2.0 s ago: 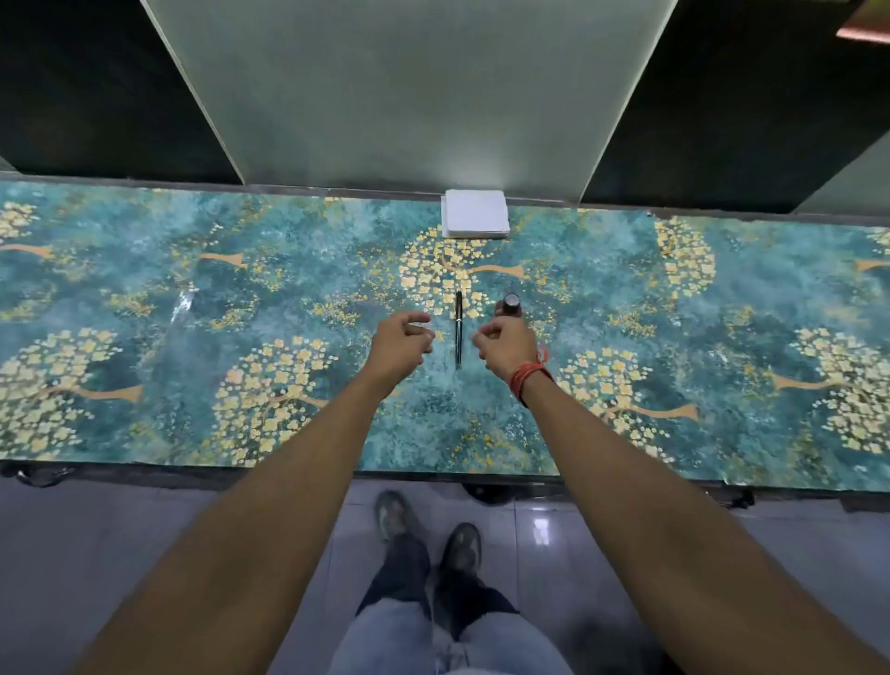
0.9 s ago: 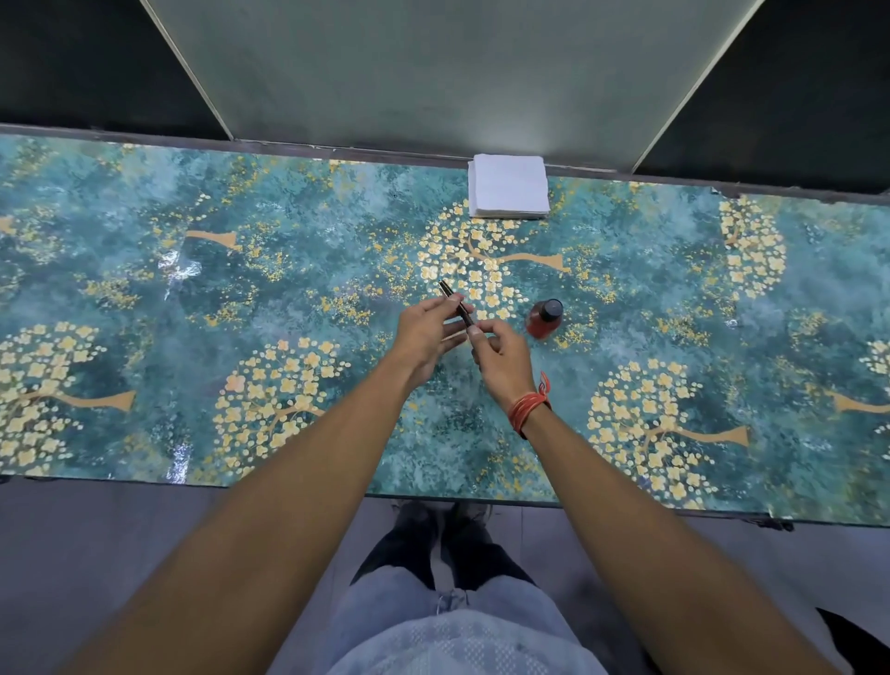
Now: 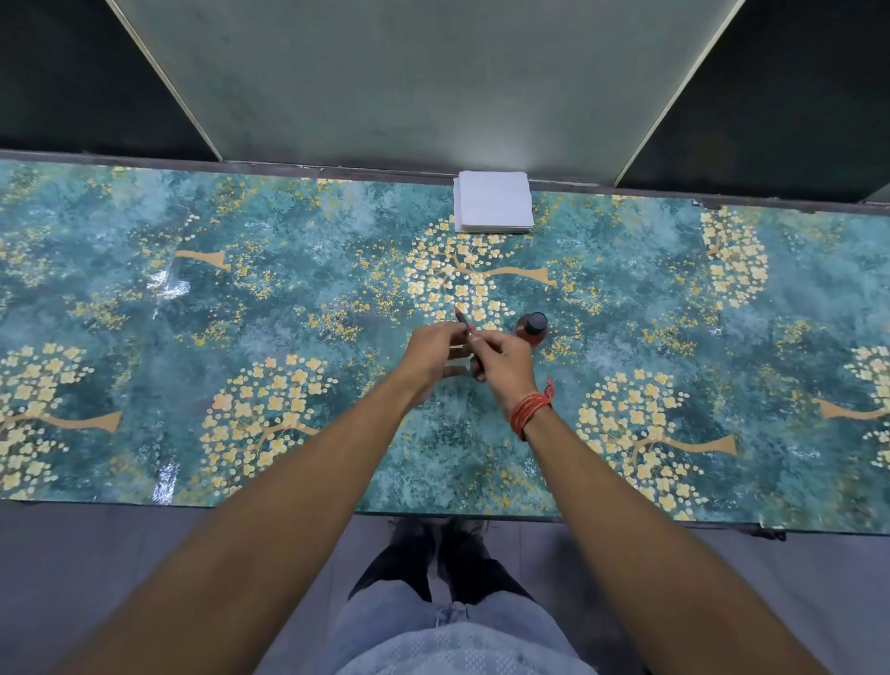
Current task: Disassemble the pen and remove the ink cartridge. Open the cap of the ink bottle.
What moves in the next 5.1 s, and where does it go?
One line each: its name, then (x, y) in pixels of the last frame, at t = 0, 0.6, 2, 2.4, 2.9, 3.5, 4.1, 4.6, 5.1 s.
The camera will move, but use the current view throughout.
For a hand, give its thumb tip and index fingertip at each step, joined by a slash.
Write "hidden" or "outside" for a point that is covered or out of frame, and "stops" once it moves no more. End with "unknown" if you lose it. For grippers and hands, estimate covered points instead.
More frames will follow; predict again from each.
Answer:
black pen barrel: (476, 355) (477, 355) (478, 354) (484, 363) (481, 360) (472, 373) (484, 393) stops
dark pen grip section: (462, 319) (463, 318) (458, 339) stops
red ink cartridge: hidden hidden hidden (471, 350) (471, 339) (453, 381) hidden hidden hidden
red ink bottle: (528, 333) (528, 333) (528, 333) (528, 333) (528, 333) (528, 333) (525, 330) (519, 346) (514, 347)
round black bottle cap: (537, 322) (537, 322) (537, 322) (537, 322) (537, 322) (537, 322) (534, 321) (531, 340) (526, 343)
left hand: (460, 332)/(472, 335) (473, 331)/(475, 334) (470, 348)/(481, 355) (475, 358)/(477, 348) (466, 338)/(467, 333) (454, 352)/(453, 356) (505, 339)/(501, 347) (521, 355)/(517, 329) (522, 357)/(518, 332)
right hand: (473, 340)/(463, 338) (466, 344)/(466, 345) (494, 349)/(484, 348) (484, 363)/(481, 352) (479, 366)/(479, 356) (480, 376)/(483, 377) (522, 324)/(535, 325) (519, 338)/(530, 351) (521, 342)/(529, 337)

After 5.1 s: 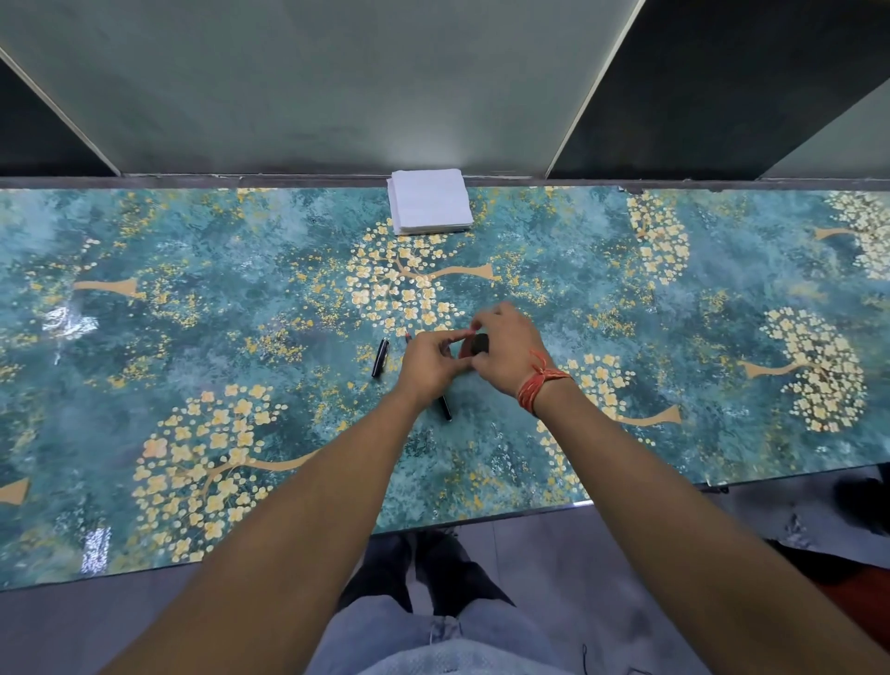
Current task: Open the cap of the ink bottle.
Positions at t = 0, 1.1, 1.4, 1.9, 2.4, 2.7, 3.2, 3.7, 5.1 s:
round black bottle cap: (480, 342) (507, 370) (491, 381) hidden hidden hidden hidden hidden hidden
left hand: (477, 357)/(471, 332) (478, 362)/(454, 330) (432, 342)/(451, 347) (466, 330)/(495, 337) (504, 348)/(516, 353) (505, 342)/(514, 345) (496, 342)/(504, 348) (495, 343)/(501, 347) (492, 343)/(496, 350)
right hand: (475, 343)/(482, 336) (494, 373)/(497, 364) (478, 395)/(484, 388) (500, 359)/(498, 351) (509, 342)/(508, 352) (508, 332)/(514, 344) (505, 336)/(511, 351) stops

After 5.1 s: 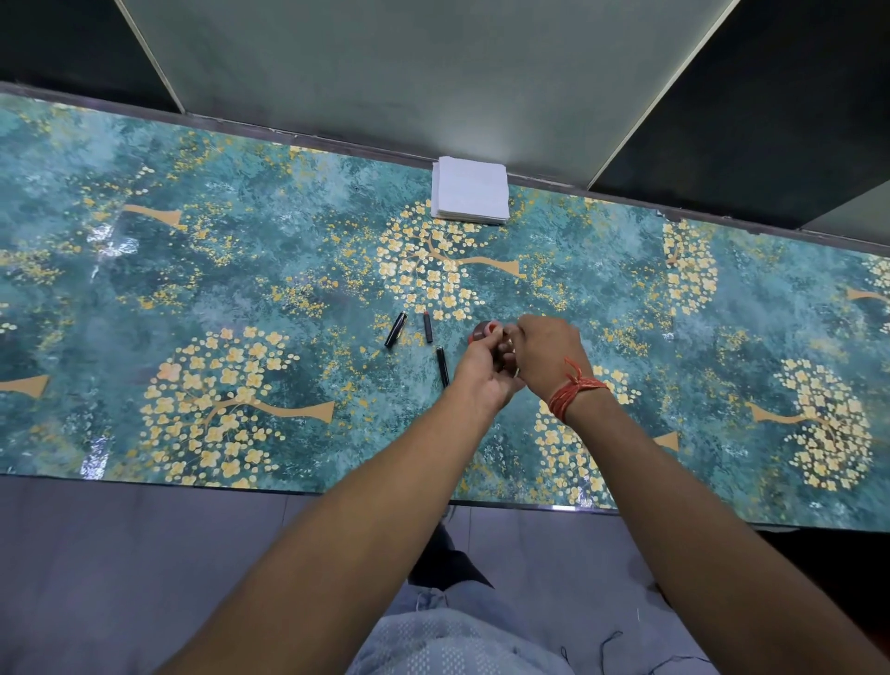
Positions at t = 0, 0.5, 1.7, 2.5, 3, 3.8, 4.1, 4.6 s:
left hand: (507, 333)/(510, 339) (507, 337)/(509, 342) (504, 337)/(509, 344) (507, 334)/(511, 340) (506, 334)/(511, 340) (493, 315)/(521, 340) (501, 343)/(517, 350) (515, 350)/(510, 355)
right hand: (517, 323)/(522, 347) (514, 325)/(520, 340) (517, 323)/(523, 344) (521, 322)/(526, 345) (511, 326)/(522, 342) (524, 321)/(529, 350) (524, 330)/(527, 363) (525, 352)/(520, 375)

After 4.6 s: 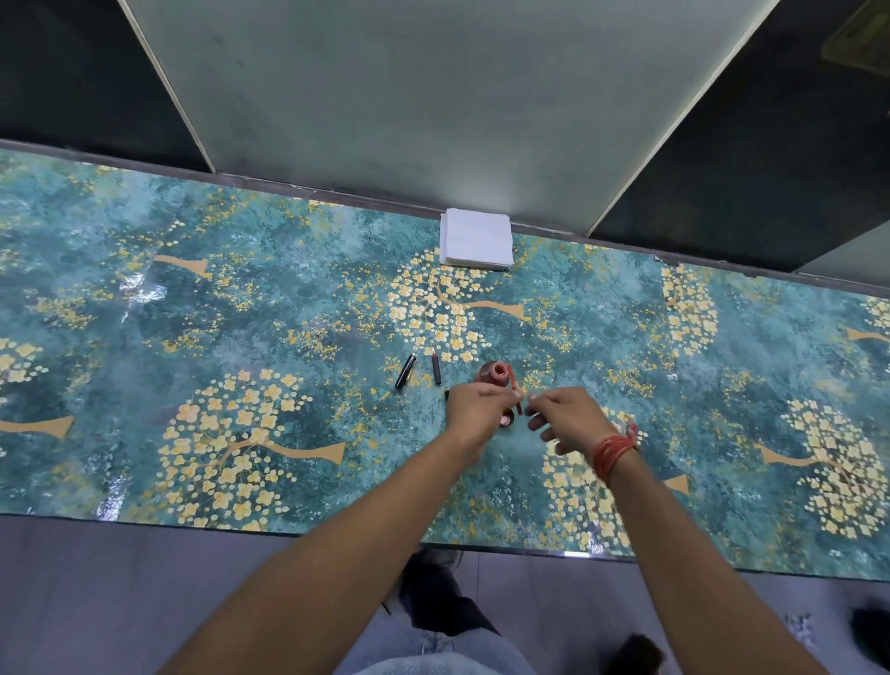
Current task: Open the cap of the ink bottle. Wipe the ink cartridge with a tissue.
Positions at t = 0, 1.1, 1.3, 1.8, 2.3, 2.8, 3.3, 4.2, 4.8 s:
red ink cartridge: (515, 384) (446, 303) (445, 303) (437, 293) (465, 285) hidden hidden (501, 285) (484, 291)
white tissue: (477, 238) (477, 238) (476, 231) (471, 229) (469, 319) (497, 330) (494, 316) (490, 322) (488, 321)
left hand: (521, 392)/(516, 397) (447, 315)/(447, 312) (447, 314)/(446, 312) (440, 302)/(441, 302) (468, 299)/(471, 324) (498, 322)/(523, 319) (492, 331)/(503, 343) (496, 318)/(504, 321) (494, 311)/(501, 308)
right hand: (531, 394)/(526, 417) (452, 256)/(454, 256) (456, 254)/(455, 254) (474, 231)/(468, 235) (470, 295)/(470, 293) (507, 302)/(501, 296) (506, 298)/(507, 289) (497, 303)/(496, 289) (498, 300)/(495, 297)

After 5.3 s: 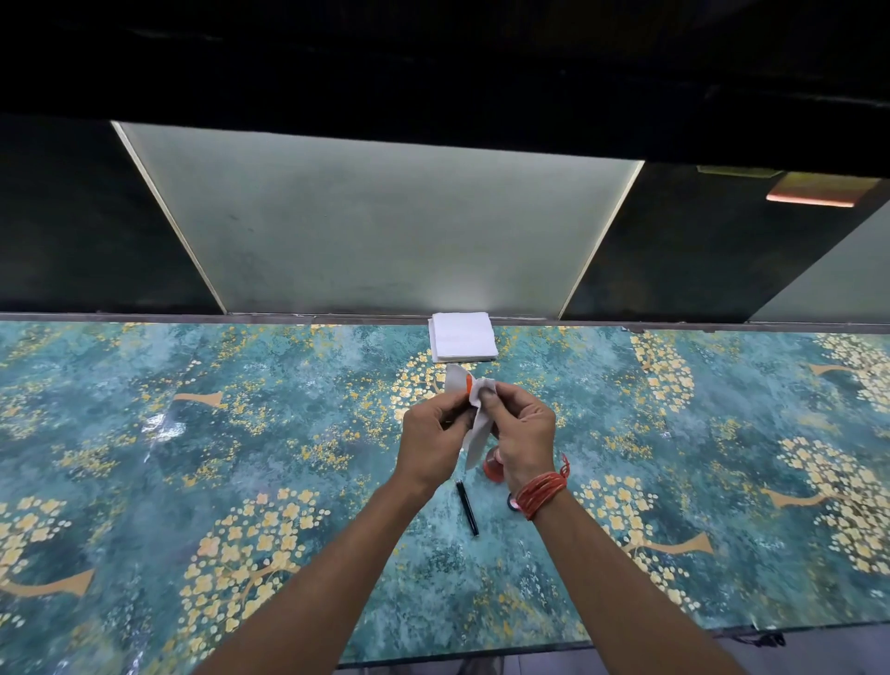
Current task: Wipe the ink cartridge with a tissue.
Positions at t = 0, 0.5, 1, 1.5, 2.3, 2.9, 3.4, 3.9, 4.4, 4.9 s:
red ink cartridge: (469, 387) (474, 398) (472, 406) (488, 432) (550, 640) outside (467, 674) (467, 635) outside (506, 631)
white tissue: (476, 411) (484, 424) (485, 434) (499, 463) outside outside outside (479, 643) hidden hidden
left hand: (475, 408)/(485, 393) (475, 420)/(481, 403) (476, 430)/(480, 410) (489, 456)/(492, 437) (549, 666)/(556, 639) outside outside/(474, 664) (468, 645)/(469, 631) outside (473, 654)/(481, 627)
right hand: (484, 395)/(483, 384) (495, 424)/(483, 405) (497, 437)/(489, 416) (508, 457)/(509, 441) (560, 655)/(554, 628) outside outside (494, 674)/(492, 633) outside (503, 637)/(503, 629)

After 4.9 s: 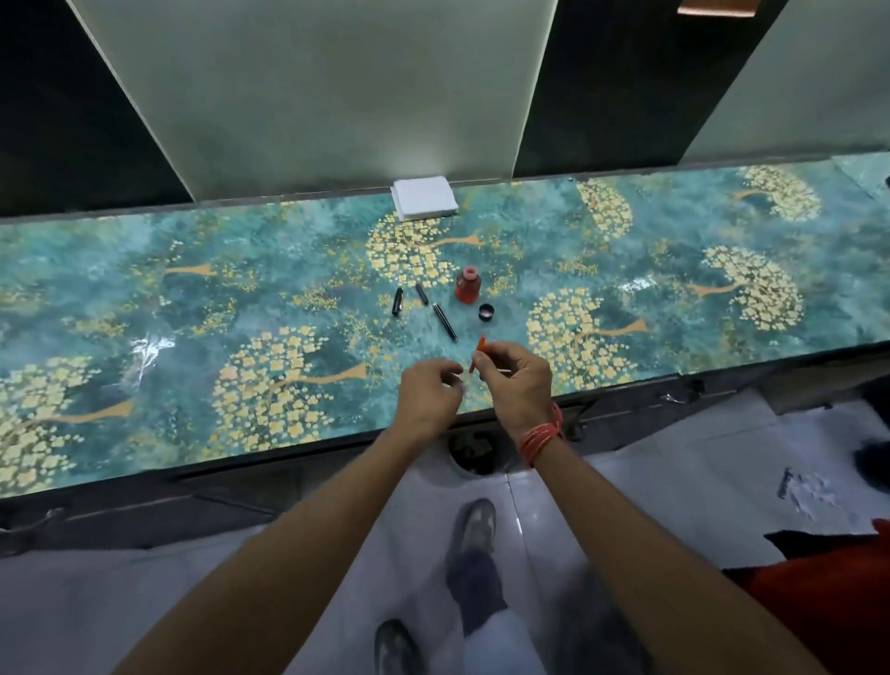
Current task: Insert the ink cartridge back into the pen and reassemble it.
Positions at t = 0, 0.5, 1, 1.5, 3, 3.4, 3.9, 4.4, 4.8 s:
black pen barrel: (444, 322) (444, 322) (448, 308) (439, 296) (401, 309) (414, 306) (417, 306) stops
dark pen grip section: (421, 294) (421, 294) (421, 294) (421, 294) (416, 285) (417, 268) (421, 271) stops
red ink cartridge: (478, 351) (469, 288) (458, 257) (445, 244) (400, 286) hidden hidden hidden hidden
left hand: (457, 384)/(462, 371) (456, 313)/(432, 327) (447, 298)/(448, 299) (435, 289)/(437, 287) (401, 299)/(400, 299) (411, 296)/(413, 290) (415, 295)/(418, 289) stops
right hand: (476, 354)/(476, 351) (471, 283)/(471, 281) (459, 262)/(458, 263) (446, 247)/(444, 247) (421, 285)/(424, 291) (416, 264)/(411, 263) (418, 271)/(419, 271) stops

